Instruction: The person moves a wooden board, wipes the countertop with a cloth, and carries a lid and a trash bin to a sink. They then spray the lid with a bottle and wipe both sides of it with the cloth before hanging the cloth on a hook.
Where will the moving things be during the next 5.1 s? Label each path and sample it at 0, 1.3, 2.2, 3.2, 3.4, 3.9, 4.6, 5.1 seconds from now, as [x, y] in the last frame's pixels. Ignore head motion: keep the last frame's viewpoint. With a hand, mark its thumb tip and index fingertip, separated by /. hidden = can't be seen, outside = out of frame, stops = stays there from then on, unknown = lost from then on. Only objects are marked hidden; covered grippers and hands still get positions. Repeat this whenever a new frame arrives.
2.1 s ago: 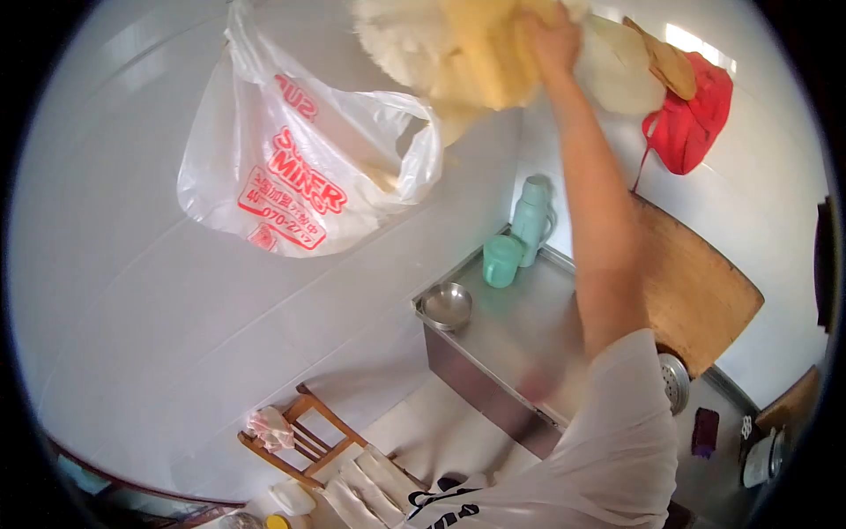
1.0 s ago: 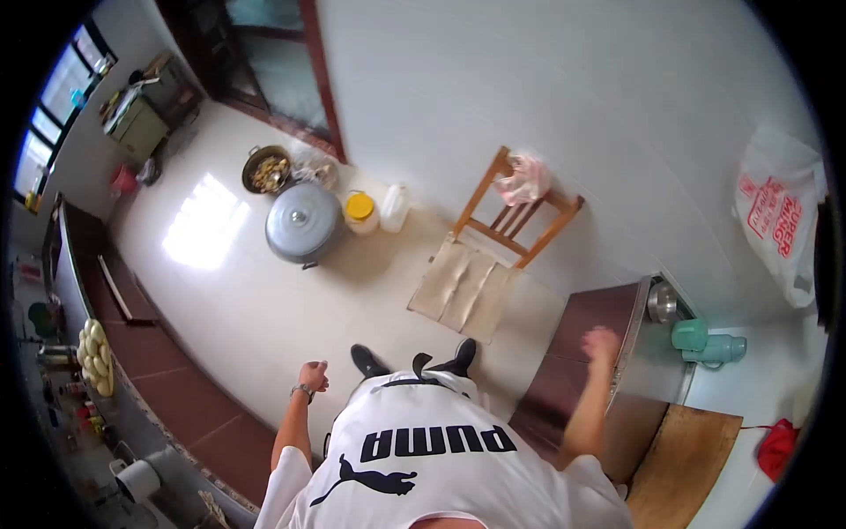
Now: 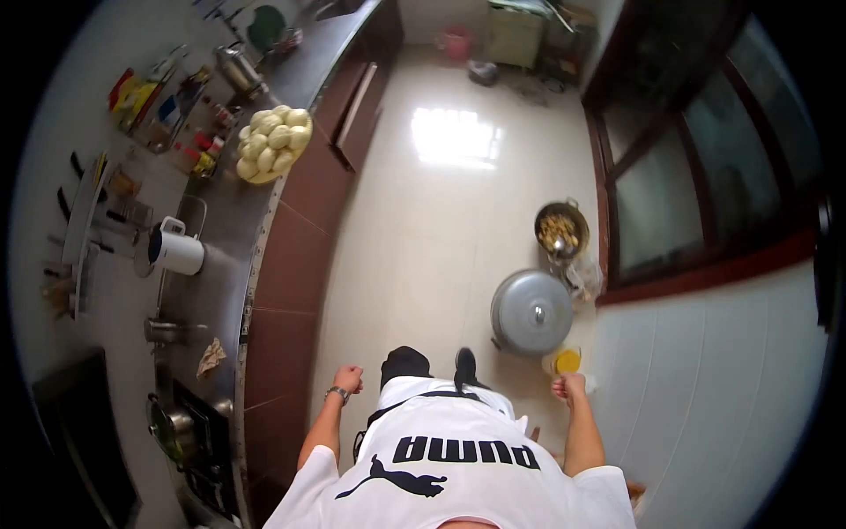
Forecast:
left hand: [358, 367]/[361, 373] [362, 152]/[365, 155] [371, 38]/[371, 40] [367, 10]/[369, 11] [365, 6]/[368, 8] [356, 15]/[358, 15] [358, 5]/[361, 6] [356, 7]/[359, 8]
right hand: [562, 370]/[559, 372] [503, 96]/[503, 100] [469, 68]/[469, 72] [425, 2]/[426, 5] [432, 3]/[433, 5] outside outside outside

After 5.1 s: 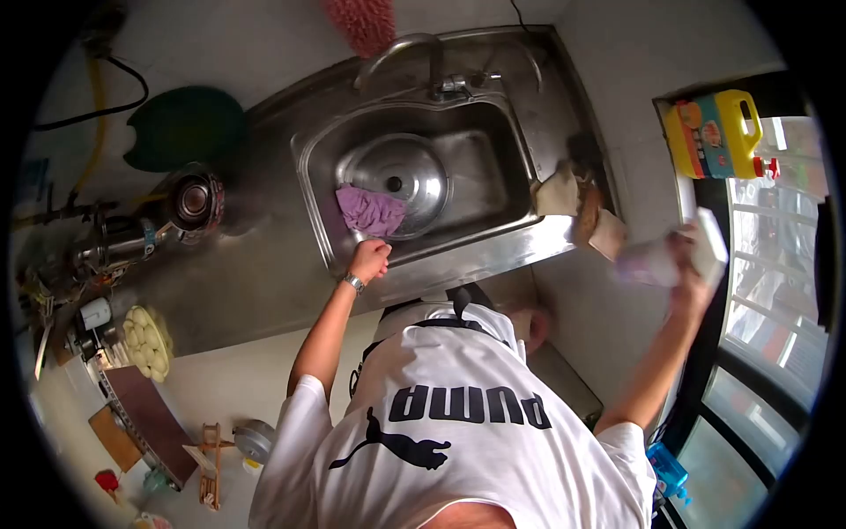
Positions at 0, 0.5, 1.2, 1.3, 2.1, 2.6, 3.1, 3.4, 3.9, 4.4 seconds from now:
white spray bottle with pink label: [665, 259] [526, 244] [485, 272] [484, 272] [473, 267] [477, 279] [454, 282] [443, 280] [424, 267] [436, 244]
purple cloth: [370, 210] [370, 210] [370, 210] [370, 210] [370, 210] [362, 207] [337, 220] [322, 248] [312, 253] [312, 253]
left hand: [387, 243]/[388, 253] [376, 257]/[379, 265] [361, 271]/[364, 277] [360, 271]/[363, 277] [377, 235]/[379, 244] [400, 203]/[400, 221] [312, 233]/[320, 248] [303, 249]/[313, 264] [289, 259]/[301, 272] [291, 258]/[303, 272]
right hand: [680, 253]/[689, 222] [507, 237]/[506, 216] [457, 255]/[467, 246] [455, 254]/[466, 244] [450, 250]/[456, 232] [457, 263]/[465, 249] [432, 271]/[444, 261] [420, 274]/[430, 262] [391, 266]/[401, 255] [407, 227]/[419, 222]

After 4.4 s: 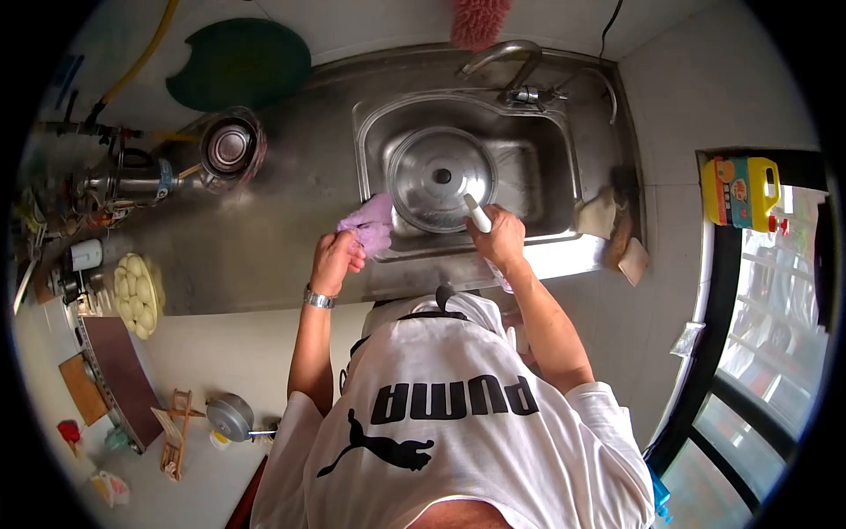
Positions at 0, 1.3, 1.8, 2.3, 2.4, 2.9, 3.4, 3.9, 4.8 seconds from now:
white spray bottle with pink label: [489, 241] [498, 276] [535, 270] [523, 265] [530, 265] [539, 238] [546, 224] [546, 203] [539, 186]
purple cloth: [370, 225] [380, 223] [411, 216] [413, 220] [411, 223] [421, 214] [394, 226] [406, 218] [402, 220]
left hand: [350, 226]/[358, 243] [363, 222]/[371, 238] [398, 211]/[401, 227] [403, 215]/[404, 235] [406, 214]/[406, 233] [400, 216]/[401, 235] [386, 222]/[387, 240] stops
right hand: [471, 219]/[481, 216] [482, 268]/[491, 255] [519, 250]/[531, 244] [506, 248]/[517, 241] [513, 250]/[523, 242] [529, 213]/[538, 209] [541, 187]/[552, 190] [542, 168]/[551, 169] [531, 152]/[540, 149]

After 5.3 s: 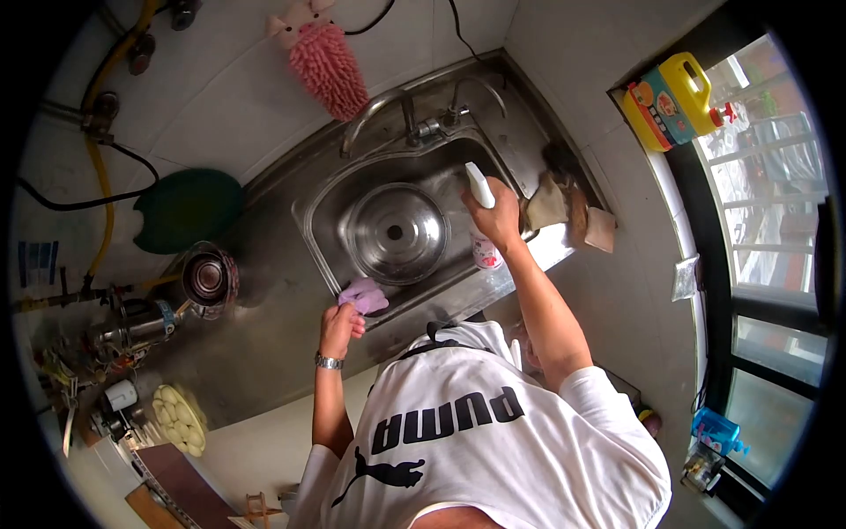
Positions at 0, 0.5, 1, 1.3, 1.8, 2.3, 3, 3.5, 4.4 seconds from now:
white spray bottle with pink label: [484, 221] [423, 231] [506, 277] [485, 311] [419, 331] [469, 341] [549, 310] [589, 268] [707, 180]
purple cloth: [364, 296] [365, 291] [351, 304] [321, 306] [255, 349] [267, 346] [342, 294] [402, 264] [417, 266]
left hand: [350, 298]/[357, 311] [350, 302]/[358, 315] [335, 311]/[346, 322] [292, 316]/[309, 325] [234, 363]/[251, 365] [246, 351]/[261, 352] [307, 297]/[321, 309] [362, 268]/[374, 281] [384, 264]/[393, 281]
right hand: [466, 190]/[476, 187] [391, 214]/[401, 204] [484, 256]/[491, 249] [461, 305]/[465, 294] [396, 343]/[389, 326] [441, 342]/[445, 328] [549, 290]/[558, 283] [596, 247]/[607, 240] [716, 159]/[732, 157]

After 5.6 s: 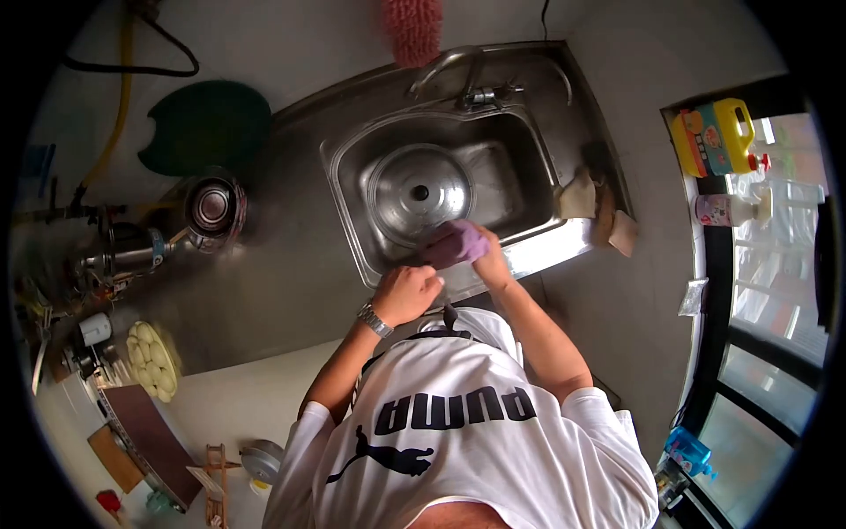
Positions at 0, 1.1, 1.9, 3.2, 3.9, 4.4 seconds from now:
purple cloth: [449, 245] [486, 209] [432, 213] [372, 253] [419, 240] [404, 248]
left hand: [441, 278]/[426, 282] [455, 241]/[455, 222] [375, 212]/[410, 213] [336, 246]/[350, 216] [399, 239]/[402, 223] [394, 244]/[397, 228]
right hand: [464, 237]/[456, 219] [496, 217]/[485, 207] [471, 219]/[458, 212] [442, 223]/[426, 223] [520, 203]/[529, 190] [576, 201]/[588, 188]

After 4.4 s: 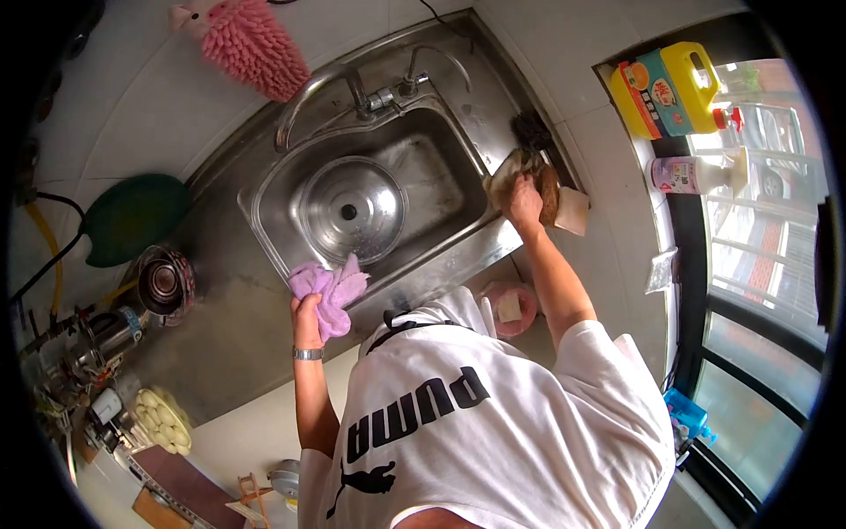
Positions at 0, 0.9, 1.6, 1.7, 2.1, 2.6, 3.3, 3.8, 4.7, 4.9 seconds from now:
purple cloth: [328, 291] [321, 296] [324, 285] [328, 281] [300, 297] [278, 313] [274, 322] [344, 271] [356, 200] [349, 202]
beige rag: [509, 179] [480, 176] [407, 218] [385, 240] [391, 246] [410, 221] [514, 162] [499, 174] stops
left hand: [317, 292]/[317, 273] [306, 299]/[307, 278] [321, 284]/[325, 268] [323, 278]/[328, 261] [273, 295]/[285, 274] [247, 313]/[259, 292] [252, 321]/[259, 301] [346, 272]/[346, 272] [321, 327]/[326, 325] [319, 325]/[324, 324]
right hand: [511, 188]/[522, 170] [511, 173]/[488, 157] [416, 217]/[406, 210] [398, 230]/[387, 223] [394, 230]/[378, 229] [417, 203]/[399, 201] [519, 157]/[520, 154] [343, 286]/[343, 276] [343, 209]/[347, 202] [338, 214]/[338, 196]

